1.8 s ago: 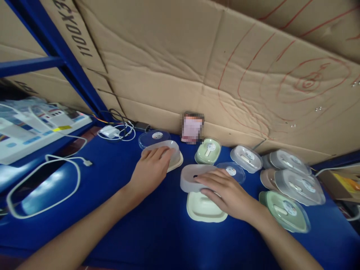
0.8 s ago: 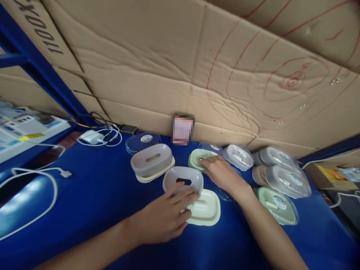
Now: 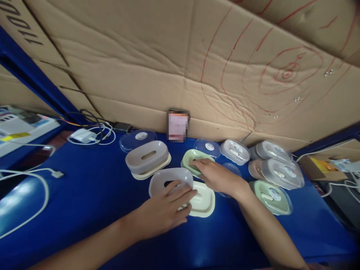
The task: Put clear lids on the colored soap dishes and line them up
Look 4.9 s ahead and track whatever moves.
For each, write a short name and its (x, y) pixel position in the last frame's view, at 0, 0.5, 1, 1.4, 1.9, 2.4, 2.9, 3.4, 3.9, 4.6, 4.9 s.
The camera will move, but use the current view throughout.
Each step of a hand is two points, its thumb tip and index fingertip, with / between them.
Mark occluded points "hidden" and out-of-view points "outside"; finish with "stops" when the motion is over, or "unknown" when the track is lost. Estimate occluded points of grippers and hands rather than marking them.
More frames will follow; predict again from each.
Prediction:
gray slotted soap dish: (171, 184) (168, 185) (169, 185) (168, 186) (171, 187) (162, 189) stops
cream soap dish base: (200, 200) (200, 200) (200, 200) (200, 200) (202, 197) (184, 197) (184, 197) (184, 197) (184, 197) (184, 197) hidden
clear lid with sticker: (229, 173) (229, 173) (229, 173) (229, 173) (229, 173) (218, 202) (215, 207) (212, 207) (212, 214) hidden hidden
green slotted soap dish: (197, 162) (215, 140) (199, 150) stops
gray slotted soap dish: (235, 152) (234, 151) (230, 159) (228, 148) stops
clear lid with sticker: (236, 150) (237, 148) (240, 151) (243, 151) stops
green slotted soap dish: (272, 198) (272, 198) (272, 198) (272, 198) (266, 201) (233, 182) (217, 184) (212, 182) (219, 175) (207, 167) (207, 167)
clear lid with sticker: (274, 195) (274, 195) (271, 197) (269, 198) (268, 199) (233, 178) (223, 162) (228, 163) stops
gray slotted soap dish: (282, 174) (282, 174) (282, 174) (282, 174) (282, 174) (282, 174) (282, 174) (282, 174) (282, 174) (261, 180) (229, 175)
clear lid with sticker: (285, 172) (285, 172) (285, 172) (285, 172) (285, 172) (285, 172) (285, 172) (285, 172) (285, 172) (264, 177) (232, 172)
left hand: (189, 218)/(189, 207) (185, 211)/(188, 206) (185, 212)/(187, 207) (184, 212)/(188, 209) (191, 219)/(198, 213) (220, 243)/(223, 224) (205, 210)/(214, 197) (211, 229)/(212, 223) (210, 228)/(211, 220) (206, 219)/(215, 212) (208, 215)/(224, 202)
right hand: (202, 175)/(190, 165) (236, 157)/(234, 144) (234, 159)/(231, 154) (238, 148)/(231, 141) (274, 217)/(270, 198) (238, 193)/(233, 176) (231, 183)/(226, 172) (218, 196)/(214, 179) (220, 190)/(214, 180) (259, 194)/(268, 177) (233, 189)/(232, 170)

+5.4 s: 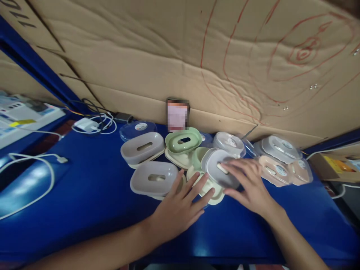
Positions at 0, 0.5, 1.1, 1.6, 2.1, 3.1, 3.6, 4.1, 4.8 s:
cream soap dish base: (207, 188) (205, 190) (192, 185) (191, 177) stops
gray slotted soap dish: (220, 168) (216, 170) (212, 135) stops
clear lid with sticker: (232, 170) (225, 176) hidden hidden hidden hidden hidden hidden hidden
cream soap dish base: hidden hidden (207, 175) (201, 171) (206, 185) (212, 188) stops
pink slotted soap dish: (274, 171) (274, 171) (274, 171) (274, 171) (274, 171) (274, 171) (275, 169) (267, 173) (253, 179)
clear lid with sticker: (277, 170) (277, 170) (277, 170) (277, 170) (277, 170) (277, 170) (277, 168) (249, 155) (204, 134)
left hand: (205, 209)/(214, 190) (203, 207)/(213, 195) (198, 203)/(204, 198) (203, 211)/(213, 198) (219, 238)/(231, 223) (239, 148)/(233, 145) (217, 172)/(222, 160) (224, 189)/(235, 168) (226, 202)/(233, 190)
right hand: (223, 187)/(222, 163) (220, 190)/(210, 179) (214, 196)/(209, 179) (249, 181)/(247, 167) (223, 204)/(231, 175) (238, 162)/(223, 145) (263, 163)/(262, 151) unknown

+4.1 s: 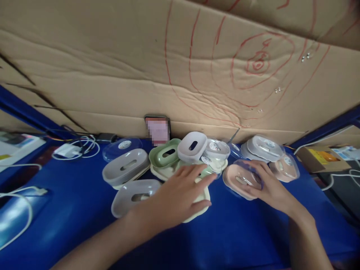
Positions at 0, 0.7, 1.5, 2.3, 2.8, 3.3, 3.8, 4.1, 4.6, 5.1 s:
cream soap dish base: (197, 202) (197, 202) (197, 202) (189, 199) (174, 232) (170, 221) (169, 222) (169, 222) (169, 222) (167, 216)
pink slotted soap dish: (251, 177) (237, 186) (244, 189) stops
clear lid with sticker: (233, 160) (185, 146) (185, 146) (185, 146) hidden hidden hidden hidden hidden hidden
gray slotted soap dish: (265, 148) (265, 148) (263, 148) (216, 161) (195, 172) (203, 172) (206, 168) (206, 167) (212, 155) (221, 155)
clear lid with sticker: (267, 146) (267, 146) (264, 145) (219, 155) (204, 150) (198, 133) stops
cream soap dish base: hidden hidden hidden hidden hidden hidden hidden hidden (213, 178) (222, 178)
pink slotted soap dish: (285, 168) (285, 168) (285, 168) (285, 168) (285, 168) (285, 168) (285, 168) (285, 168) (285, 168) (280, 162)
left hand: (207, 201)/(217, 178) (214, 213)/(220, 199) (230, 234)/(237, 223) (199, 205)/(204, 193) (183, 200)/(186, 187) (168, 186)/(174, 179) (161, 147)/(153, 131) (160, 147)/(152, 132) (176, 197)/(176, 171) (180, 239)/(183, 231)

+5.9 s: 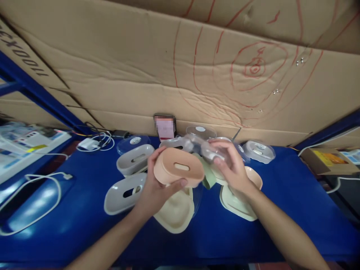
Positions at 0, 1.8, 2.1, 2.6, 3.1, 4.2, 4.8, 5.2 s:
cream soap dish base: (181, 183) (181, 183) (181, 183) (181, 183) (181, 183) (181, 183) (190, 197) (220, 211)
cream soap dish base: (175, 210) (175, 210) (175, 210) (175, 210) (175, 210) (167, 221) (155, 245) (152, 233)
pink slotted soap dish: (179, 167) (211, 146) stops
gray slotted soap dish: (259, 152) (259, 161) (261, 160) (263, 157) (254, 147) (249, 160) stops
clear lid with sticker: (261, 150) (259, 148) (236, 148) (228, 140) stops
left hand: (187, 179)/(168, 149) (191, 195)/(192, 191) (188, 188)/(188, 186) (185, 197)/(186, 194) (184, 195)/(184, 194) (165, 239)/(166, 232) (152, 269)/(157, 260) (153, 255)/(156, 249)
right hand: (209, 164)/(207, 150) (255, 152)/(262, 143) (233, 155)/(230, 136) (258, 158)/(262, 149) (251, 158)/(253, 151) (210, 242)/(200, 226) (188, 240)/(196, 228) (225, 253)/(231, 243)

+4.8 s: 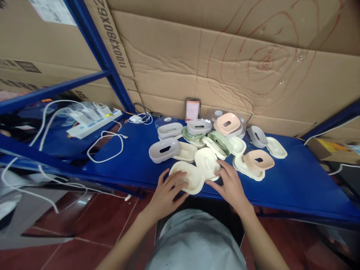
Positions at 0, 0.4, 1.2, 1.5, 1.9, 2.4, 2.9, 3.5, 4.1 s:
clear lid with sticker: hidden (208, 157) (208, 157) (208, 157) (208, 157) (208, 157) (202, 157) (204, 151) (212, 177)
green slotted soap dish: (220, 142) (220, 142) (220, 142) (222, 144) (216, 185) (212, 180) (214, 185) stops
cream soap dish base: (207, 163) (231, 175) (215, 184) (215, 184) (213, 193) hidden hidden hidden hidden
cream soap dish base: (187, 178) (184, 173) (175, 171) stops
left hand: (185, 190)/(188, 186) (185, 184)/(187, 180) (208, 195)/(211, 188) (206, 195)/(210, 187) (205, 195)/(209, 183) (206, 193)/(205, 185) (207, 198)/(207, 188) (206, 195)/(206, 185) (205, 196)/(204, 182)
right hand: (209, 179)/(214, 173) (235, 193)/(239, 188) (229, 167)/(235, 150) (224, 153)/(226, 145) (228, 205)/(222, 196) (222, 198)/(214, 189) (211, 163)/(208, 154) (212, 156)/(205, 150) (218, 197)/(209, 184)

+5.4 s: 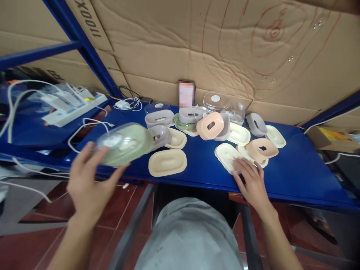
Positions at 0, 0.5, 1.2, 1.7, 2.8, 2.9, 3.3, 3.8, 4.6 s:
clear lid with sticker: (123, 142) (111, 144) stops
green slotted soap dish: (125, 147) (113, 148) stops
pink slotted soap dish: (262, 149) (261, 149) (225, 153) (220, 158) (212, 164) (210, 165) (205, 170) (207, 171) (288, 168)
cream soap dish base: (229, 158) (221, 161) (221, 161) hidden hidden hidden hidden hidden hidden
clear lid with sticker: (237, 110) (237, 110) (237, 110) (237, 110) (244, 109) (238, 122) (215, 163) (208, 166) (292, 164)
left hand: (131, 165)/(104, 150) (117, 162)/(102, 144) (181, 175)/(189, 172) (176, 173)/(183, 168) (197, 178)/(206, 174) (197, 179)/(204, 176) (199, 180)/(199, 161) (199, 179)/(204, 167) (193, 172)/(194, 170)
right hand: (234, 174)/(231, 163) (265, 159)/(265, 149) (216, 167)/(214, 154) (218, 172)/(209, 160) (245, 115)/(248, 106) (241, 140)/(245, 128) (212, 179)/(206, 168) (212, 184)/(208, 168) (286, 173)/(302, 167)

